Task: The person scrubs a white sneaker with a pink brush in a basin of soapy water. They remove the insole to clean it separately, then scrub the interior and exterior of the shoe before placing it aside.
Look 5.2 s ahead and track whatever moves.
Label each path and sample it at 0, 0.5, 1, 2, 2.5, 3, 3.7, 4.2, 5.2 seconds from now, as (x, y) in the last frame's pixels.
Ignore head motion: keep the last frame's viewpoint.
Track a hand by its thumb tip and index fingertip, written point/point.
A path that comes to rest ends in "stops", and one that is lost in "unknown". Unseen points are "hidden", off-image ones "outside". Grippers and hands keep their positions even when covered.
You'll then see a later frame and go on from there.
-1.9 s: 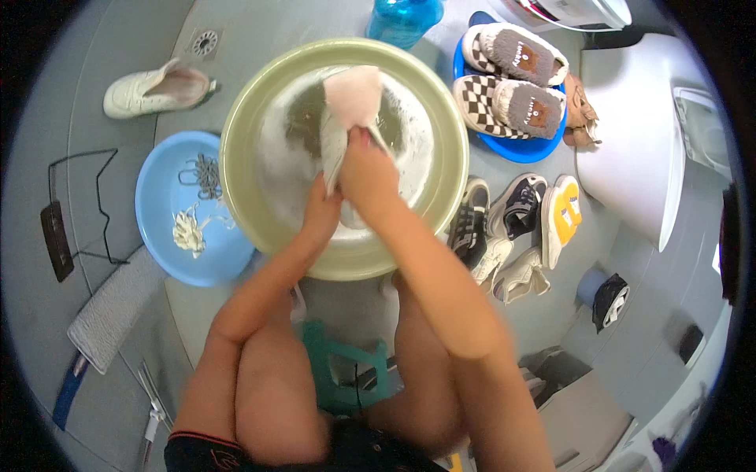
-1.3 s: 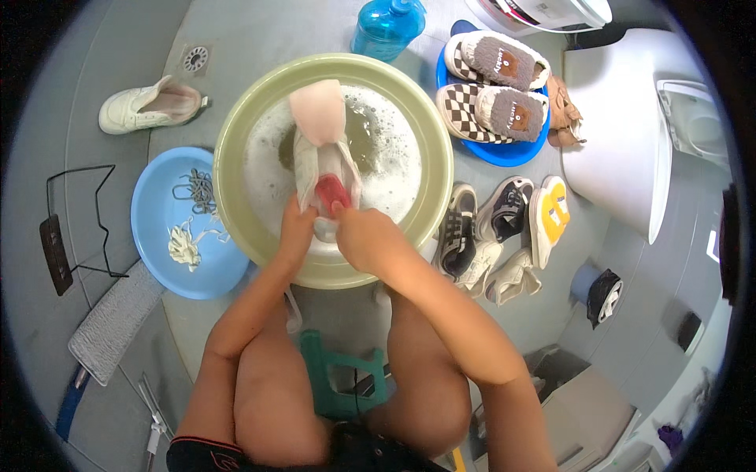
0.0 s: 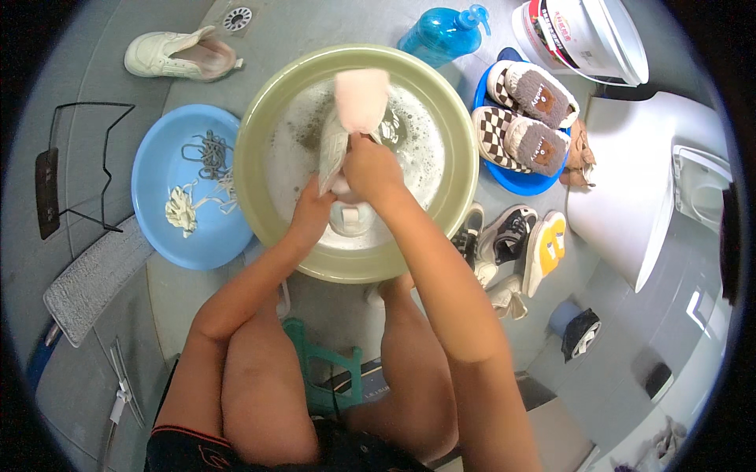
white sneaker: (346, 142) (351, 143) (351, 152) (348, 159) (369, 178) (372, 174) (366, 178) (372, 176) (367, 173)
pink scrub brush: (360, 137) (366, 144) (366, 161) (426, 202) (408, 197) (373, 187) (366, 163) (368, 187) (396, 137)
left hand: (331, 192)/(332, 171) (334, 198)/(336, 168) (325, 199)/(323, 166) (325, 174)/(309, 159) (374, 219)/(344, 184) (369, 218)/(351, 182) (364, 208)/(354, 172) (364, 219)/(356, 176) (361, 217)/(352, 166)
right hand: (346, 155)/(355, 159) (356, 161)/(359, 162) (358, 184)/(360, 173) (424, 235)/(428, 212) (406, 239)/(415, 208) (387, 230)/(382, 195) (376, 197)/(373, 162) (377, 229)/(374, 189) (397, 180)/(401, 142)

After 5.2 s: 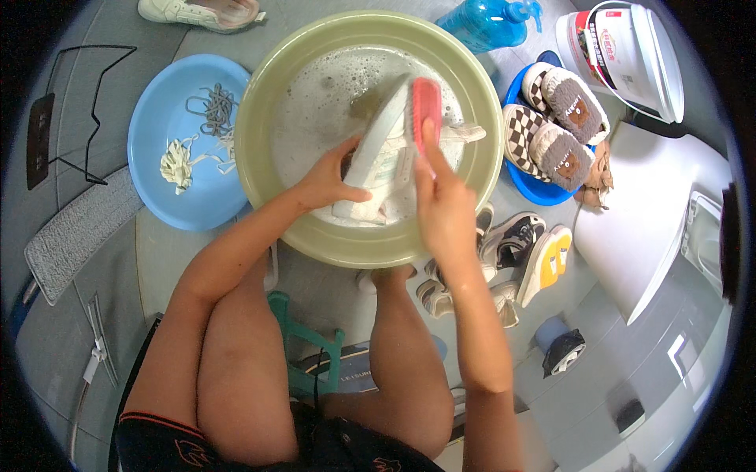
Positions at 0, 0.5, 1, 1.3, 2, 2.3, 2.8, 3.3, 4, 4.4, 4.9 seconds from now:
white sneaker: (384, 151) (384, 160) (383, 161) (377, 106) (388, 112) (380, 119) (374, 124) (377, 119) (375, 128) (397, 111) (390, 98)
pink scrub brush: (425, 118) (421, 113) (442, 117) (464, 170) (392, 156) (395, 115) (381, 138) (359, 156) (416, 130) (453, 178) (470, 181)
left hand: (369, 197)/(369, 141) (370, 198)/(370, 144) (370, 183)/(367, 128) (367, 167)/(374, 107) (359, 174)/(327, 110) (355, 170)/(338, 122) (352, 170)/(336, 119) (364, 162)/(341, 115) (356, 164)/(335, 113) (383, 143)/(393, 91) (371, 132)/(375, 83)
right hand: (418, 165)/(430, 125) (418, 140)/(426, 110) (438, 148)/(446, 118) (448, 202)/(463, 179) (391, 196)/(401, 160) (403, 146)/(406, 118) (386, 173)/(391, 140) (364, 198)/(369, 159) (412, 158)/(424, 129) (440, 209)/(456, 185) (453, 213)/(468, 189)

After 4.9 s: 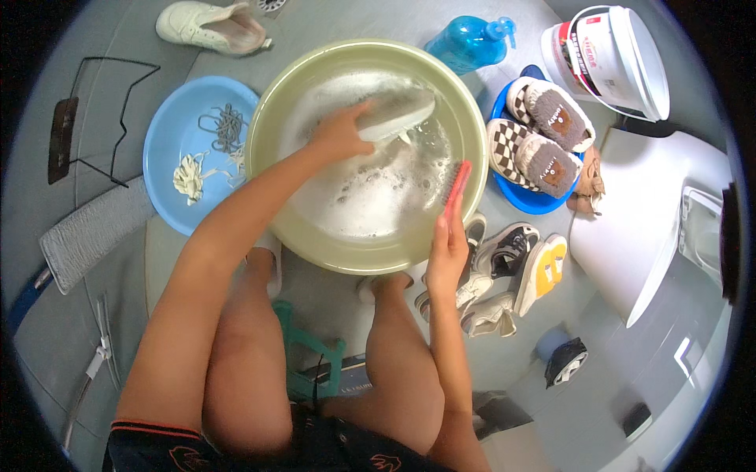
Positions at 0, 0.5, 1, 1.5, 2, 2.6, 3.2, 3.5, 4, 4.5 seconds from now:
white sneaker: (384, 118) (354, 113) (378, 136) (364, 137) (377, 119) (382, 150) (361, 108) (343, 28) (316, 22) (319, 15)
pink scrub brush: (457, 191) (456, 193) (470, 201) (470, 202) (473, 198) (478, 201) (408, 134) outside outside (451, 139)
left hand: (368, 149)/(371, 105) (352, 174)/(335, 101) (370, 167)/(393, 117) (376, 174)/(397, 139) (377, 168)/(368, 113) (354, 157)/(410, 117) (362, 107)/(375, 113) (291, 64)/(297, 54) (268, 83)/(269, 70) (249, 37)/(211, 62)
right hand: (442, 220)/(457, 199) (437, 221)/(453, 203) (449, 226)/(456, 215) (450, 226)/(456, 214) (451, 226)/(457, 214) (455, 226)/(456, 218) (364, 176)/(379, 162) (361, 26)/(379, 14) (330, 17)/(350, 19) (413, 155)/(412, 149)

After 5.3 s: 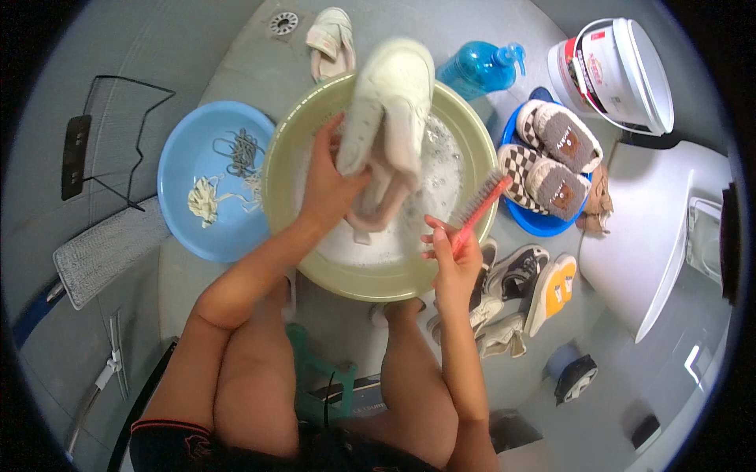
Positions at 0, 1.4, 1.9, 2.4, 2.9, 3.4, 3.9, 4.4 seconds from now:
white sneaker: (385, 130) (389, 175) (392, 173) (398, 169) (398, 169) (398, 169) (398, 169) (543, 136)
pink scrub brush: (478, 210) (454, 181) (474, 188) (509, 113) (499, 109) (484, 209) (454, 236) (553, 247)
left hand: (369, 171)/(344, 117) (384, 211)/(359, 166) (376, 177)/(376, 136) (499, 64)/(529, 57) (494, 69)/(520, 52) (379, 144)/(365, 116) (397, 186)/(392, 179) (509, 234)/(431, 75)
right hand: (439, 229)/(437, 223) (426, 200)/(433, 209) (467, 193)/(449, 186) (504, 121)/(501, 111) (495, 115)/(491, 107) (478, 223)/(475, 209) (435, 244)/(440, 245) (483, 275)/(506, 231)

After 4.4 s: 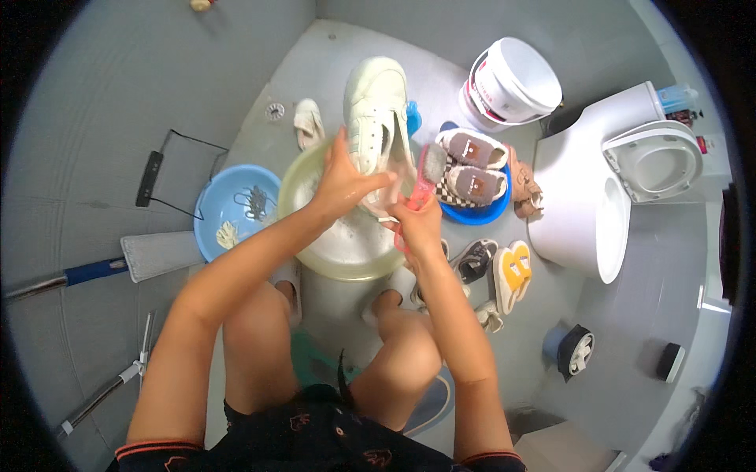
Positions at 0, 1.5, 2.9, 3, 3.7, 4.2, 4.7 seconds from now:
white sneaker: (377, 132) (337, 115) (389, 136) (398, 139) (388, 135) (384, 125) (358, 100)
pink scrub brush: (425, 183) (380, 187) (368, 211) (368, 213) (363, 217) (374, 224) (388, 225)
left hand: (389, 176)/(348, 129) (337, 200)/(328, 140) (337, 177)/(356, 150) (343, 176)/(360, 148) (335, 175)/(355, 139) (330, 171)/(352, 133) (322, 156)/(342, 122)
right hand: (391, 204)/(399, 185) (387, 213)/(387, 191) (390, 246)/(379, 223) (377, 228)/(370, 203) (376, 234)/(363, 215) (397, 256)/(381, 231) (403, 259)/(397, 233)

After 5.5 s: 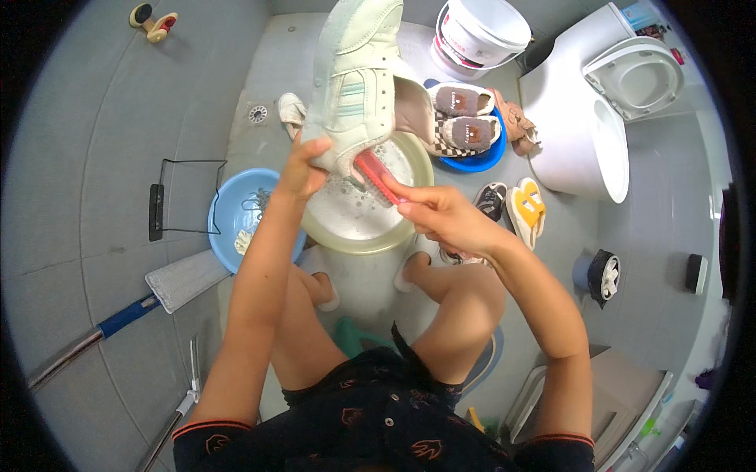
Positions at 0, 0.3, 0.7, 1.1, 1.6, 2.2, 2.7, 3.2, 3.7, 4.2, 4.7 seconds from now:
white sneaker: (357, 85) (376, 100) (383, 98) (367, 95) (375, 99) (370, 99) (385, 92) (367, 93) (367, 107) (370, 114) (368, 123)
pink scrub brush: (378, 177) (397, 168) (401, 175) (390, 186) (397, 165) (388, 177) (419, 181) (381, 163) (410, 151) (390, 127) (396, 127)
left hand: (327, 142)/(341, 112) (342, 140)/(359, 122) (345, 146)/(358, 119) (333, 142)/(352, 117) (338, 136)/(358, 121) (341, 132)/(352, 116) (358, 133)/(366, 118) (334, 123)/(353, 114) (341, 123)/(367, 123) (350, 133)/(375, 133) (348, 138)/(374, 139)
right hand: (405, 210)/(386, 183) (418, 185)/(390, 166) (417, 208)/(395, 172) (408, 214)/(388, 186) (437, 194)/(395, 169) (403, 207)/(386, 174) (426, 165)/(407, 137) (391, 191)/(379, 155) (414, 201)/(412, 157) (396, 163)/(395, 126) (407, 160)/(405, 129)

